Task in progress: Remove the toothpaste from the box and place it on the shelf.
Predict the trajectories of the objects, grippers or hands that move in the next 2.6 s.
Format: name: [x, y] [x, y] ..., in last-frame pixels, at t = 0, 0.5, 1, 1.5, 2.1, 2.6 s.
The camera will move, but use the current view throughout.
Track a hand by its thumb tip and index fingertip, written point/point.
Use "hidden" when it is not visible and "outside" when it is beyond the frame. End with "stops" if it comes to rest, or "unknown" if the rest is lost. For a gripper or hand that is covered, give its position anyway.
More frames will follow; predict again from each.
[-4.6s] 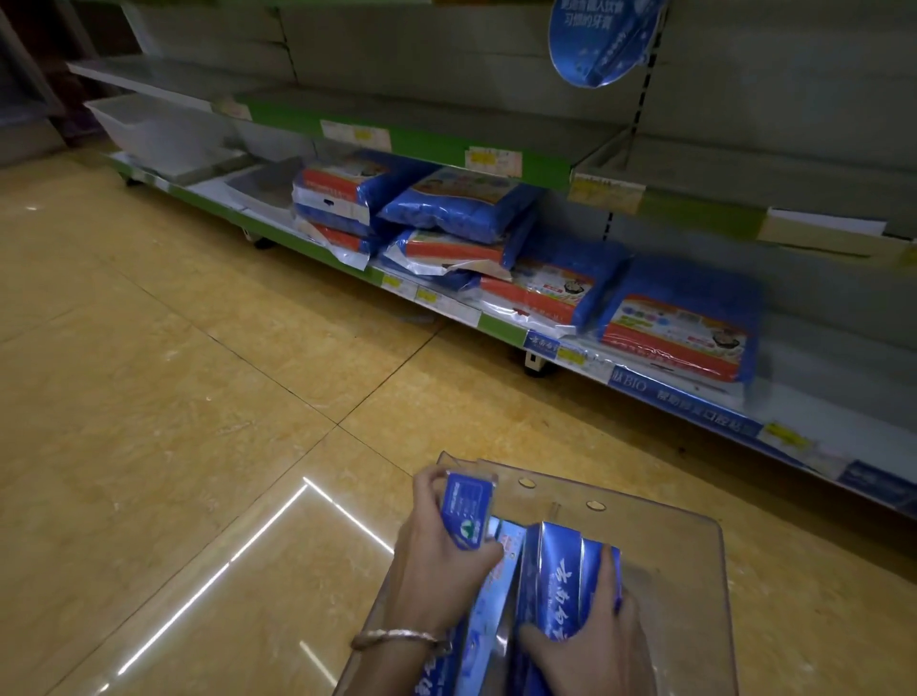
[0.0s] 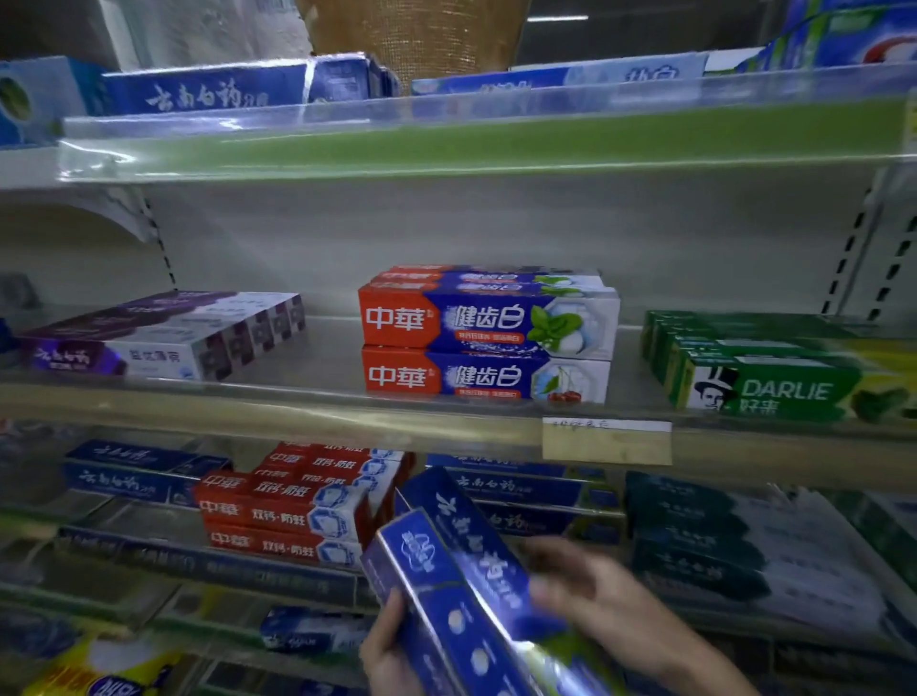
dark blue toothpaste box with green end: hidden [518, 565] [500, 519] [509, 519] [518, 511] [518, 511]
dark blue Yunnan Baiyao toothpaste box: hidden hidden [445, 621] [482, 613] [535, 608] [532, 538]

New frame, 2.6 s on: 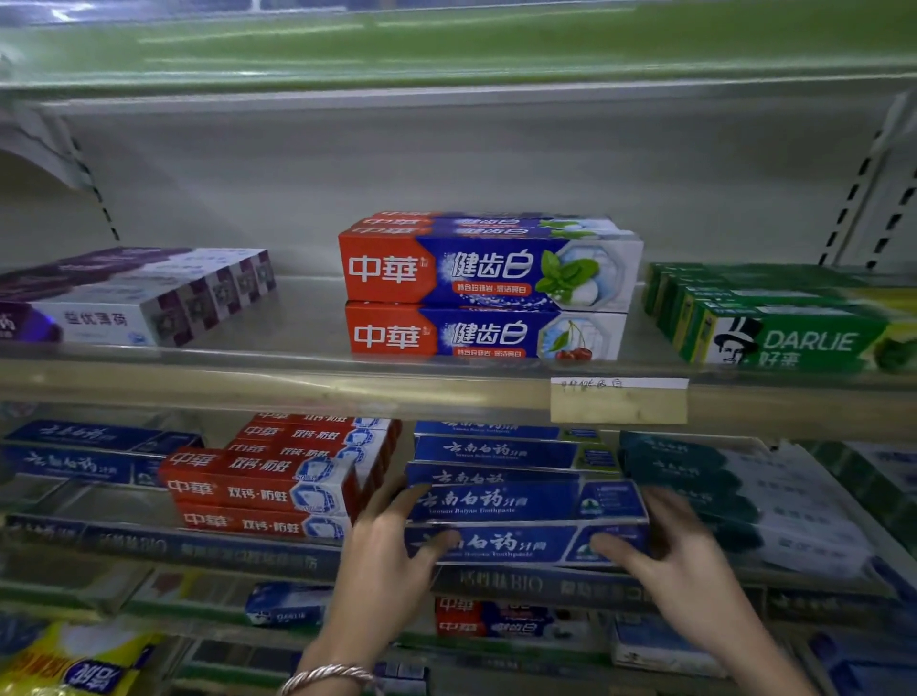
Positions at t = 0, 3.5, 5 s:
left hand: [460, 527]/[437, 469] [504, 428]/[487, 417] [778, 516]/[739, 444]
right hand: [594, 534]/[603, 493] [611, 443]/[608, 440] [818, 459]/[806, 440]

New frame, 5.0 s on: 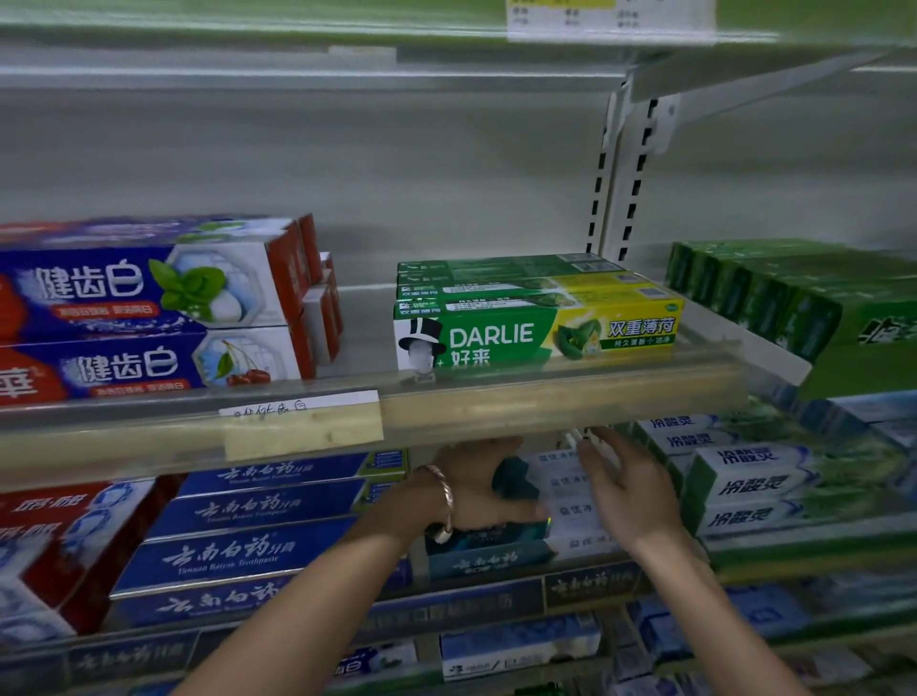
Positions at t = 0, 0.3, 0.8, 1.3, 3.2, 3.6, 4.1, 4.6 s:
left hand: [547, 504]/[527, 434] [505, 464]/[514, 427] outside unknown
right hand: [582, 440]/[579, 422] [531, 447]/[499, 430] outside/[153, 592] unknown

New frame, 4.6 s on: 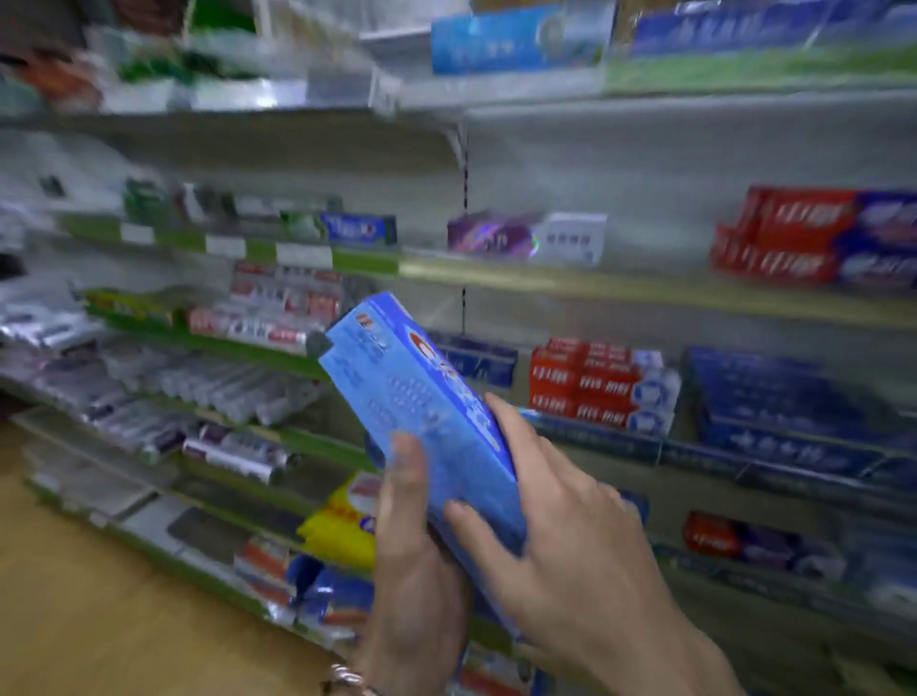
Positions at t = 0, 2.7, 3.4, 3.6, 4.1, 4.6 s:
light blue Crest toothpaste box: [444, 431] outside outside hidden hidden hidden
light blue Crest toothpaste box: [394, 438] outside outside hidden hidden hidden
left hand: [466, 461]/[499, 423] outside outside unknown

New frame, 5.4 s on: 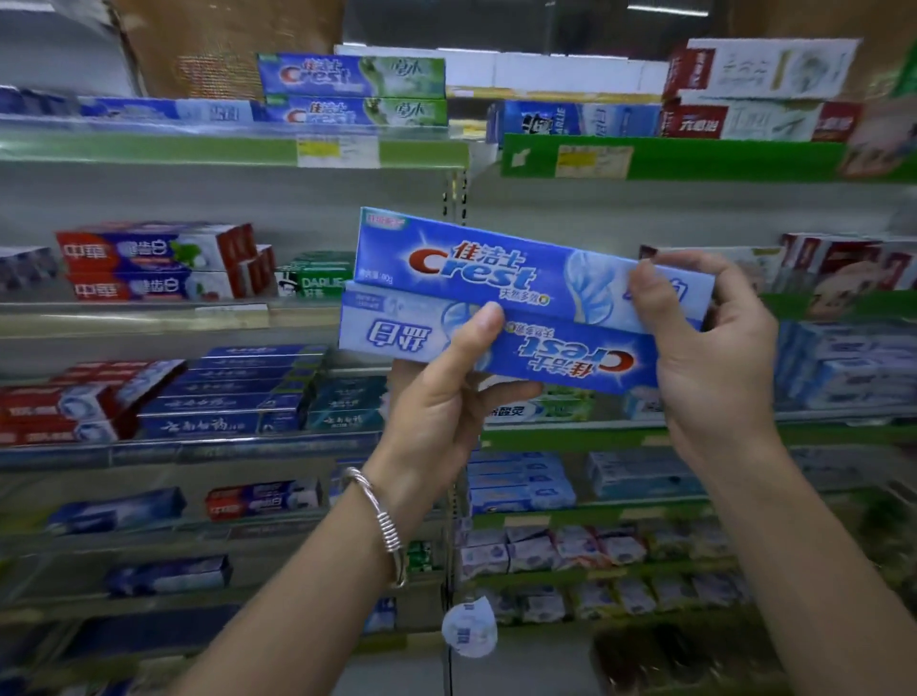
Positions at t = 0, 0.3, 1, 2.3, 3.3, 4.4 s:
light blue Crest toothpaste box: [533, 280] [562, 339] [560, 490] [529, 474] [538, 466] [538, 466]
light blue Crest toothpaste box: [499, 344] [533, 392] [498, 538] [516, 501] [510, 460] [482, 493]
left hand: [501, 322]/[489, 295] [537, 351]/[524, 342] [489, 521]/[488, 517] [510, 486]/[499, 489] [488, 493]/[464, 473] [524, 531]/[500, 521]
right hand: [652, 261]/[662, 259] [647, 361]/[647, 334] [589, 500]/[584, 474] [550, 464]/[552, 458] [544, 454]/[542, 459] [490, 503]/[483, 465]

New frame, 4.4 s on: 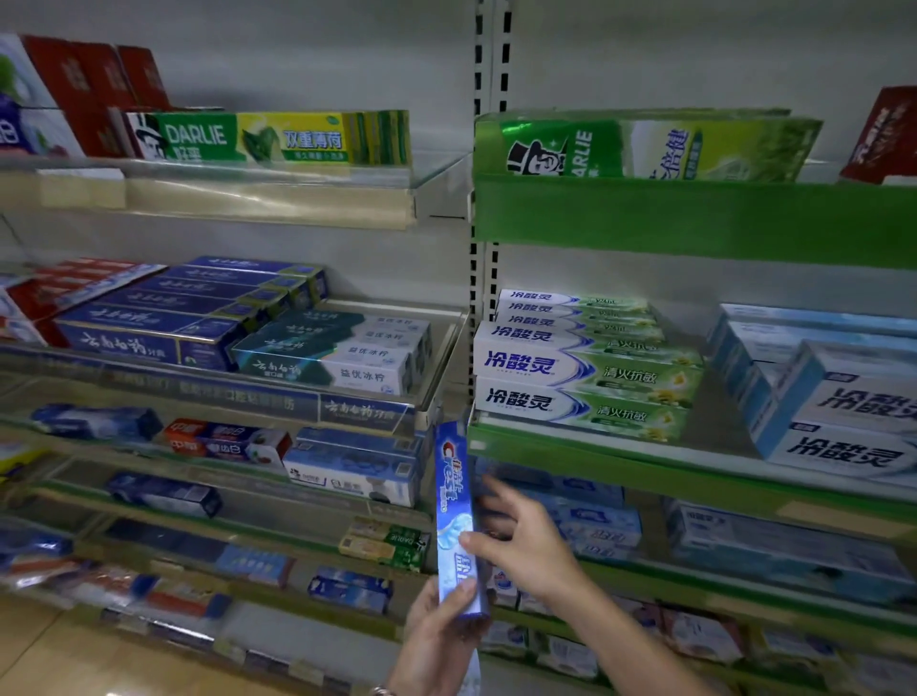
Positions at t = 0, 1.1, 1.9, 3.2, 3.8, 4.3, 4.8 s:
light blue Crest toothpaste box: [457, 519] [537, 481] [542, 484] hidden hidden hidden hidden
left hand: [495, 615]/[486, 564] [472, 477]/[456, 457] [468, 482]/[471, 476] unknown
right hand: [465, 540]/[472, 475] [583, 473]/[586, 491] [615, 489]/[608, 494] unknown

